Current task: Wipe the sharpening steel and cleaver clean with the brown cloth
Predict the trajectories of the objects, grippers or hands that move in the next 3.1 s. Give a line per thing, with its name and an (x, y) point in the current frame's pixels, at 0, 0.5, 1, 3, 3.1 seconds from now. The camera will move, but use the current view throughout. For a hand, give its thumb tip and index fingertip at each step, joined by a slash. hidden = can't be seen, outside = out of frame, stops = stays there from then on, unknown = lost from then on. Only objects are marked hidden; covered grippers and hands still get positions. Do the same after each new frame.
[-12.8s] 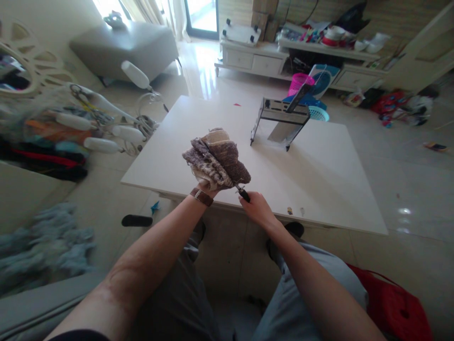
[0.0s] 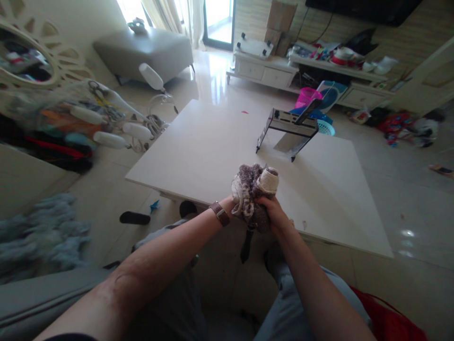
brown cloth: (254, 194) (281, 182) (300, 173) hidden (299, 180)
black-handled sharpening steel: (250, 223) (267, 203) (284, 194) (295, 176) (297, 176)
right hand: (254, 200)/(254, 192) (281, 182)/(276, 180) (307, 173)/(301, 169) unknown

